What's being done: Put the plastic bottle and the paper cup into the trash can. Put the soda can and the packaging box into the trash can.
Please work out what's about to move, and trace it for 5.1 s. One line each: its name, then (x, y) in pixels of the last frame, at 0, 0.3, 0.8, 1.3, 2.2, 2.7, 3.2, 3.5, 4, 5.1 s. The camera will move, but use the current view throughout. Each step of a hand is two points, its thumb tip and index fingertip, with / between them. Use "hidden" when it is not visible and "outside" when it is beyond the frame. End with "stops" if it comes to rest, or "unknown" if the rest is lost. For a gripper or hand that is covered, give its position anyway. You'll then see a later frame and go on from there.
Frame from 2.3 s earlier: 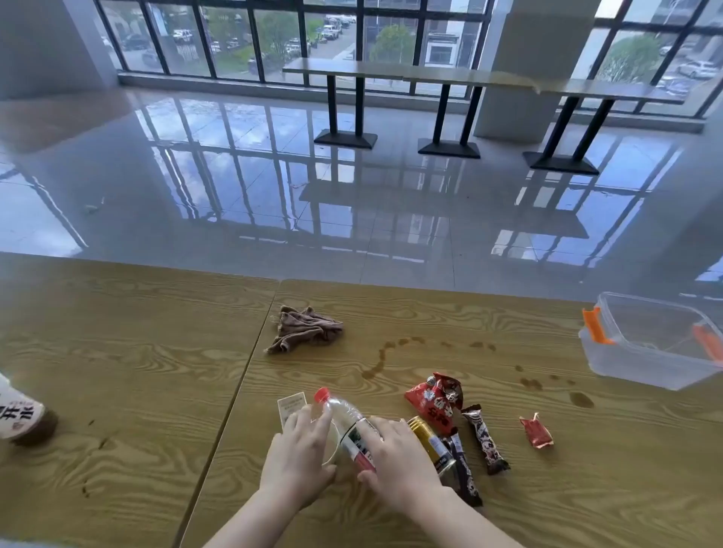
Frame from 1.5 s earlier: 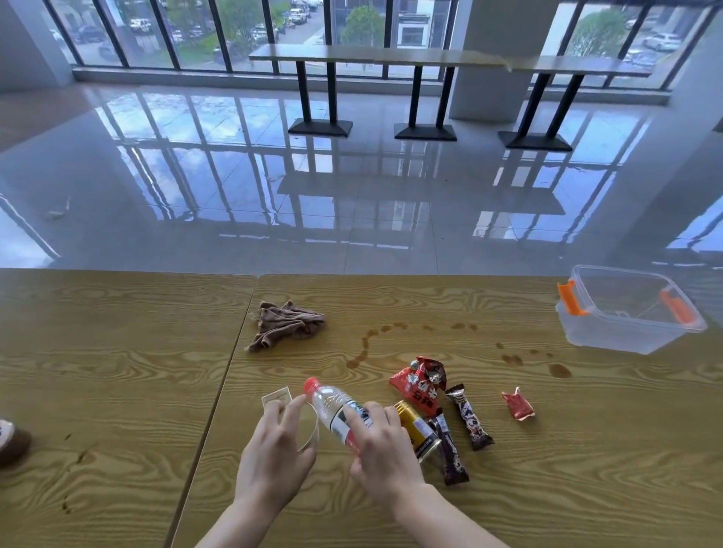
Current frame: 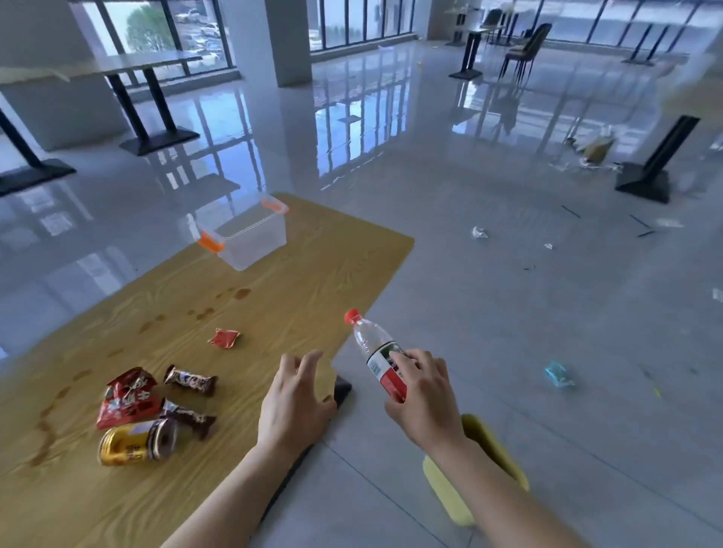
plastic bottle with red cap: (382, 357) (451, 368) (500, 449) (479, 477) (466, 475) (466, 475) (466, 475) (466, 475) hidden hidden
paper cup: (320, 379) (397, 378) (445, 436) (449, 459) (447, 466) (447, 466) (447, 466) hidden hidden hidden
left hand: (332, 395)/(320, 350) (426, 388)/(413, 347) (469, 435)/(463, 404) (466, 455)/(460, 429) (462, 449)/(462, 423) (466, 426)/(459, 398) (461, 383)/(448, 351) (420, 378)/(398, 341) (284, 400)/(249, 359) outside
right hand: (390, 399)/(393, 357) (480, 402)/(477, 366) (514, 461)/(521, 435) (485, 475)/(495, 458) (490, 459)/(494, 447) (496, 431)/(498, 416) (488, 391)/(487, 368) (451, 366)/(446, 335) (307, 372)/(302, 336) (105, 452)/(92, 419)

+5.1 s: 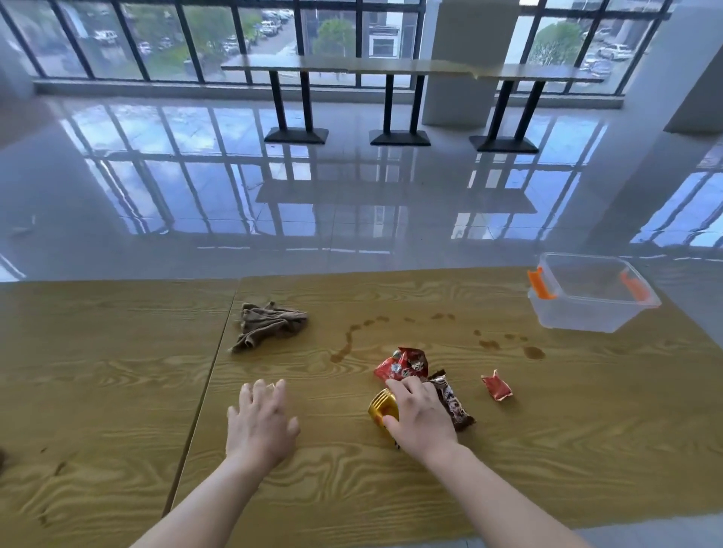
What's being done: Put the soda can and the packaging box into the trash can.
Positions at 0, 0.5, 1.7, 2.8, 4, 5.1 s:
gold soda can: (386, 411) (383, 415) (506, 496) outside outside outside
small pale packaging box: hidden (267, 390) (435, 426) hidden outside outside
left hand: (295, 415)/(280, 380) (282, 414)/(279, 392) (422, 466)/(453, 426) outside outside outside
right hand: (384, 413)/(389, 377) (374, 425)/(382, 381) (487, 506)/(527, 467) outside outside outside

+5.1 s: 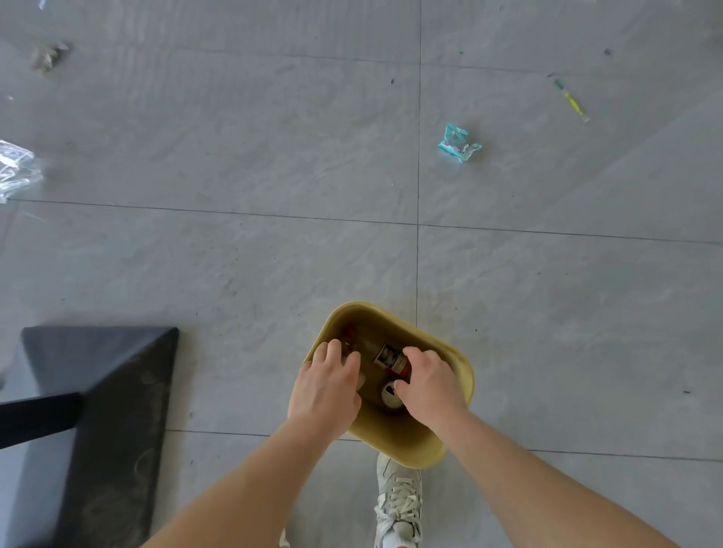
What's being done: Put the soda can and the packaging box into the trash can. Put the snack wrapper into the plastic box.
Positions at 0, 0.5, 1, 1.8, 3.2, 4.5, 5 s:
left hand: (356, 383)/(355, 357) (323, 384)/(324, 336) (90, 542)/(60, 366) unknown
right hand: (395, 373)/(405, 347) (399, 371)/(405, 329) (300, 443)/(316, 325) unknown

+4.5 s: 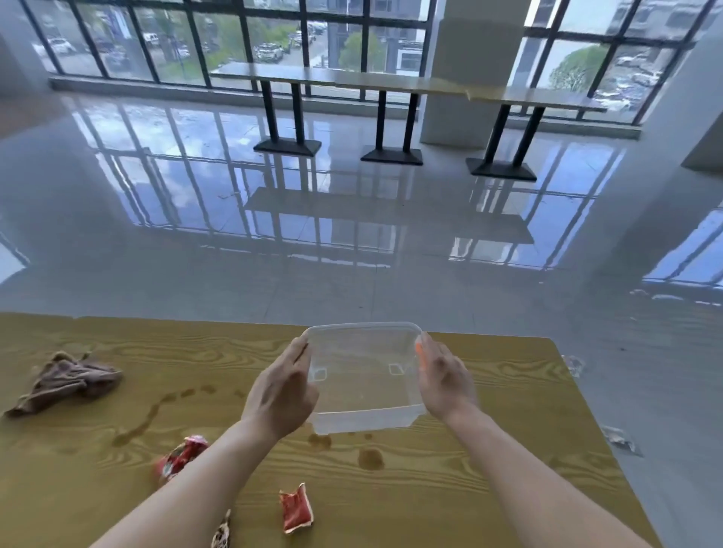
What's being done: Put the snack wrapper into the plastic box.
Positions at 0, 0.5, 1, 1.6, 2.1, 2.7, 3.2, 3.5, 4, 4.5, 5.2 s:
clear plastic box with orange latches: (365, 376) (219, 395) (94, 435) outside outside outside stops
dark brown snack bar wrapper: outside outside outside outside outside outside outside outside (179, 543) (139, 524) outside
small red snack packet: (296, 508) (296, 508) (296, 508) (296, 508) (296, 508) (296, 508) (296, 508) (296, 508) (287, 509) (243, 471) (57, 445)
left hand: (302, 382)/(312, 335) (115, 434)/(116, 377) outside outside outside outside (108, 530)/(122, 472) outside/(174, 518) outside/(172, 521) outside/(130, 505) outside
right hand: (424, 356)/(421, 334) (270, 359)/(268, 330) (155, 391)/(150, 357) (70, 439)/(72, 400) (53, 453)/(58, 411) (48, 460)/(92, 411) (219, 471)/(236, 434) (272, 506)/(282, 475) (286, 505)/(285, 505) (233, 467)/(232, 468) (26, 446)/(33, 440)

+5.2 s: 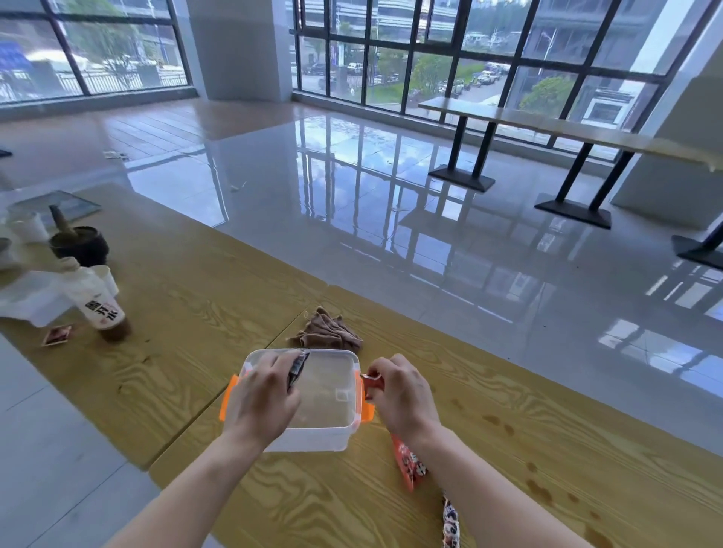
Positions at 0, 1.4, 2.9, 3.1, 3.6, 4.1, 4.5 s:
red snack bag: (409, 462) (409, 462) (434, 433) (431, 401) (311, 367) (297, 389) (721, 469)
dark brown snack bar wrapper: (296, 371) (276, 410) (276, 410) (276, 410) hidden hidden hidden
brown and white patterned snack bar wrapper: (451, 524) (451, 524) (474, 471) (470, 435) (367, 371) (318, 382) outside
small red snack packet: (372, 385) hidden (327, 399) stops
left hand: (289, 389)/(301, 354) (358, 401)/(368, 366) (427, 453)/(441, 412) (425, 425)/(438, 377) (308, 390)/(314, 342) (295, 396)/(299, 359) (248, 387)/(245, 351)
right hand: (372, 379)/(373, 376) (407, 396)/(403, 375) (477, 473)/(473, 456) (473, 435)/(468, 416) (368, 375)/(364, 352) (328, 369)/(325, 351) (348, 378)/(354, 356)

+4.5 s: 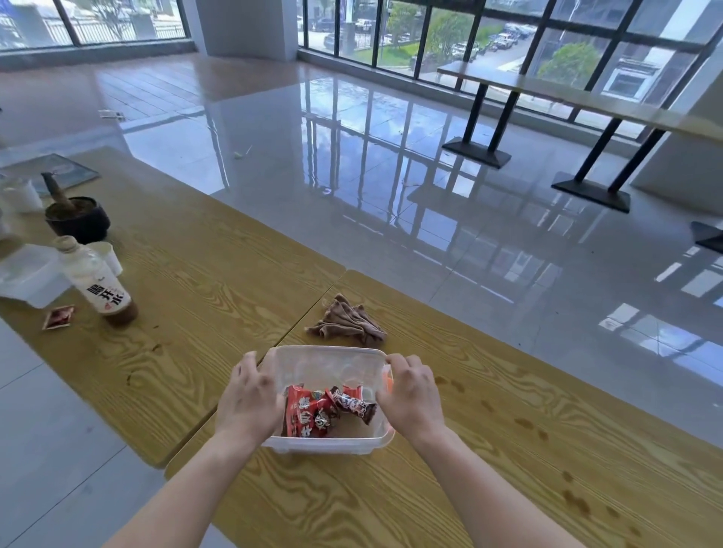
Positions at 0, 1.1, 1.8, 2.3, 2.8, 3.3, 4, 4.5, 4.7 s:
clear plastic box with orange latches: (328, 400) (375, 388) (543, 429) outside outside outside outside stops
left hand: (272, 390)/(267, 349) (318, 368)/(322, 336) (484, 386)/(496, 369) (660, 433)/(671, 423) outside outside outside (690, 437)/(682, 381) (622, 420)/(613, 364)
right hand: (381, 383)/(386, 358) (438, 391)/(438, 363) (643, 455)/(638, 452) outside outside outside outside outside (693, 435)/(714, 400)

